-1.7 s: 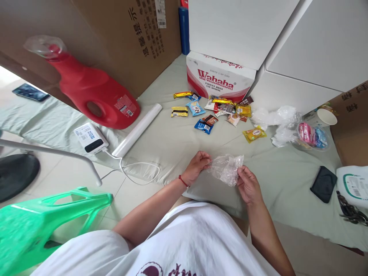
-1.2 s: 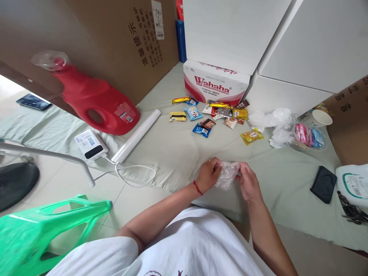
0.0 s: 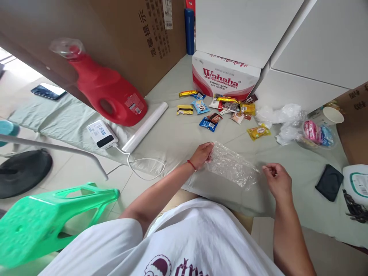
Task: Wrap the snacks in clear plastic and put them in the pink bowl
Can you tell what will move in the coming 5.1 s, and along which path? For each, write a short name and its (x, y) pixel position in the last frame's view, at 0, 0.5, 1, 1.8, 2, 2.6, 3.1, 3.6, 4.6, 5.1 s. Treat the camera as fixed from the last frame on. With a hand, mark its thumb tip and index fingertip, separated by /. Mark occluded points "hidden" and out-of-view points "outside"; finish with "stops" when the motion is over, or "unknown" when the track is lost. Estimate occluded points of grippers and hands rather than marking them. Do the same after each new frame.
clear plastic wrap sheet: (232, 166) (225, 160) (226, 158) (229, 165) (230, 164) (235, 165) (240, 166) (230, 161) (226, 156) (227, 164)
left hand: (216, 142)/(209, 151) (204, 143)/(199, 144) (203, 155)/(202, 153) (213, 158)/(212, 158) (216, 159)/(215, 158) (214, 162)/(215, 165) (207, 160)/(208, 157) (208, 146)/(210, 148) (213, 156)/(210, 157) (208, 149)/(207, 156)
right hand: (261, 166)/(263, 168) (218, 164)/(214, 166) (219, 165)/(218, 167) (220, 164)/(218, 166) (220, 164)/(218, 166) (222, 163)/(219, 164) (225, 163)/(226, 166) (225, 169)/(226, 173) (215, 159)/(212, 152) (237, 171)/(245, 159)

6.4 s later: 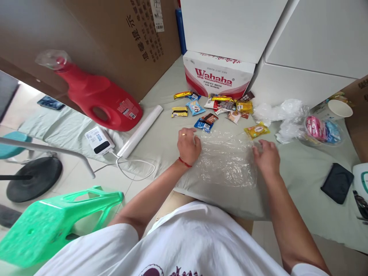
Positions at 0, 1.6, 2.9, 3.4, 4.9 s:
white and orange snack packet: (234, 117) (236, 134) (222, 156) hidden hidden
light blue snack packet: hidden hidden (251, 103) (224, 155) (218, 157)
left hand: (198, 138)/(200, 132) (214, 154)/(213, 142) (203, 153)/(205, 142) (203, 153)/(205, 142) (195, 159)/(196, 148)
right hand: (255, 146)/(257, 143) (233, 138)/(232, 135) (253, 101)/(255, 103) (220, 164)/(221, 162) (224, 170)/(223, 155)

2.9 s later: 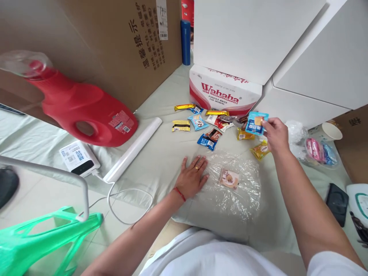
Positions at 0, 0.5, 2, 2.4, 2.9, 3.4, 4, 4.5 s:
clear plastic wrap sheet: (235, 186) (235, 186) (235, 186) (232, 187) (228, 177) (231, 177) (225, 177) (231, 183)
light blue snack packet: (256, 123) (229, 176) (225, 179) (225, 179) (225, 179) (231, 179) (223, 175) (222, 174)
left hand: (208, 175)/(210, 161) (208, 174)/(209, 161) (201, 183)/(201, 169) (194, 205)/(197, 202) (196, 165)/(194, 163) (226, 186)/(230, 183) (222, 183)/(226, 182) (204, 164)/(198, 161)
right hand: (261, 122)/(261, 124) (228, 189)/(228, 185) (235, 198)/(232, 179) (248, 216)/(243, 217) (249, 180)/(247, 182) (233, 157)/(233, 151) (231, 183)/(220, 179) (222, 192)/(214, 182)

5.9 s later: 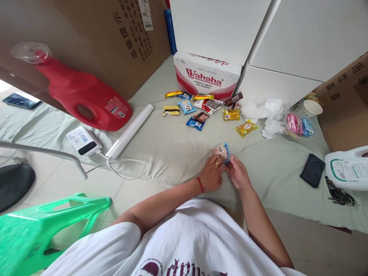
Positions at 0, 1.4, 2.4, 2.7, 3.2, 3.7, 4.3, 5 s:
clear plastic wrap sheet: (221, 153) hidden (302, 122) stops
clear plastic wrap sheet: (274, 126) (274, 126) (268, 122) (231, 148) (220, 156) (227, 157) (217, 156) (228, 158)
left hand: (220, 177)/(227, 168) (180, 168)/(184, 166) (179, 167)/(183, 167) (204, 152)/(206, 149) (209, 151)/(202, 152) (220, 158)/(219, 160) (208, 147)/(206, 153) (203, 146)/(205, 152)
right hand: (228, 158)/(225, 154) (300, 120)/(309, 114) (266, 114)/(267, 119) (233, 154)/(236, 152) (235, 156)/(238, 157) (240, 155)/(237, 156) (233, 159)/(234, 157) (237, 158)/(239, 162)

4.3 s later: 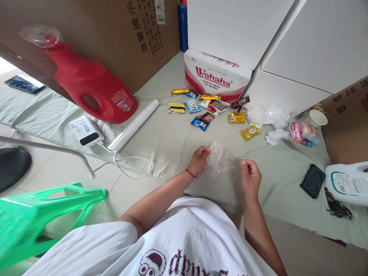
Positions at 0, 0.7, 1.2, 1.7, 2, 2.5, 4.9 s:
clear plastic wrap sheet: (220, 158) (232, 162) (228, 168) (220, 159) (221, 148) (211, 150) (223, 157)
left hand: (212, 149)/(209, 154) (207, 147)/(209, 153) (216, 154)/(218, 163) (198, 136)/(197, 144) (201, 134)/(201, 140) (186, 130)/(184, 129) (221, 154)/(225, 151)
right hand: (237, 162)/(237, 161) (242, 163)/(243, 167) (236, 167)/(236, 169) (253, 139)/(254, 141) (210, 169)/(206, 163) (200, 192)/(194, 186) unknown

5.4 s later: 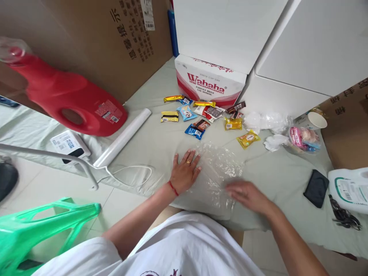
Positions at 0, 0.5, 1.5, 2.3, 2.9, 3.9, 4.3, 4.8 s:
golden yellow snack packet: (233, 124) (231, 122) (210, 170) stops
dark brown snack packet: (236, 107) (236, 107) (236, 107) (229, 117) (229, 118) (236, 121) (210, 167) (210, 168)
long yellow snack bar: (204, 103) (204, 103) (204, 103) (204, 103) (205, 120) (219, 134) stops
left hand: (199, 167)/(202, 156) (197, 172)/(199, 159) (192, 179)/(193, 161) stops
right hand: (229, 191)/(222, 186) (229, 127)/(232, 119) (216, 169)/(215, 156) (224, 124)/(227, 126) (211, 123)/(210, 118) (237, 123)/(235, 118) (213, 164)/(209, 161) (210, 175)/(206, 161)

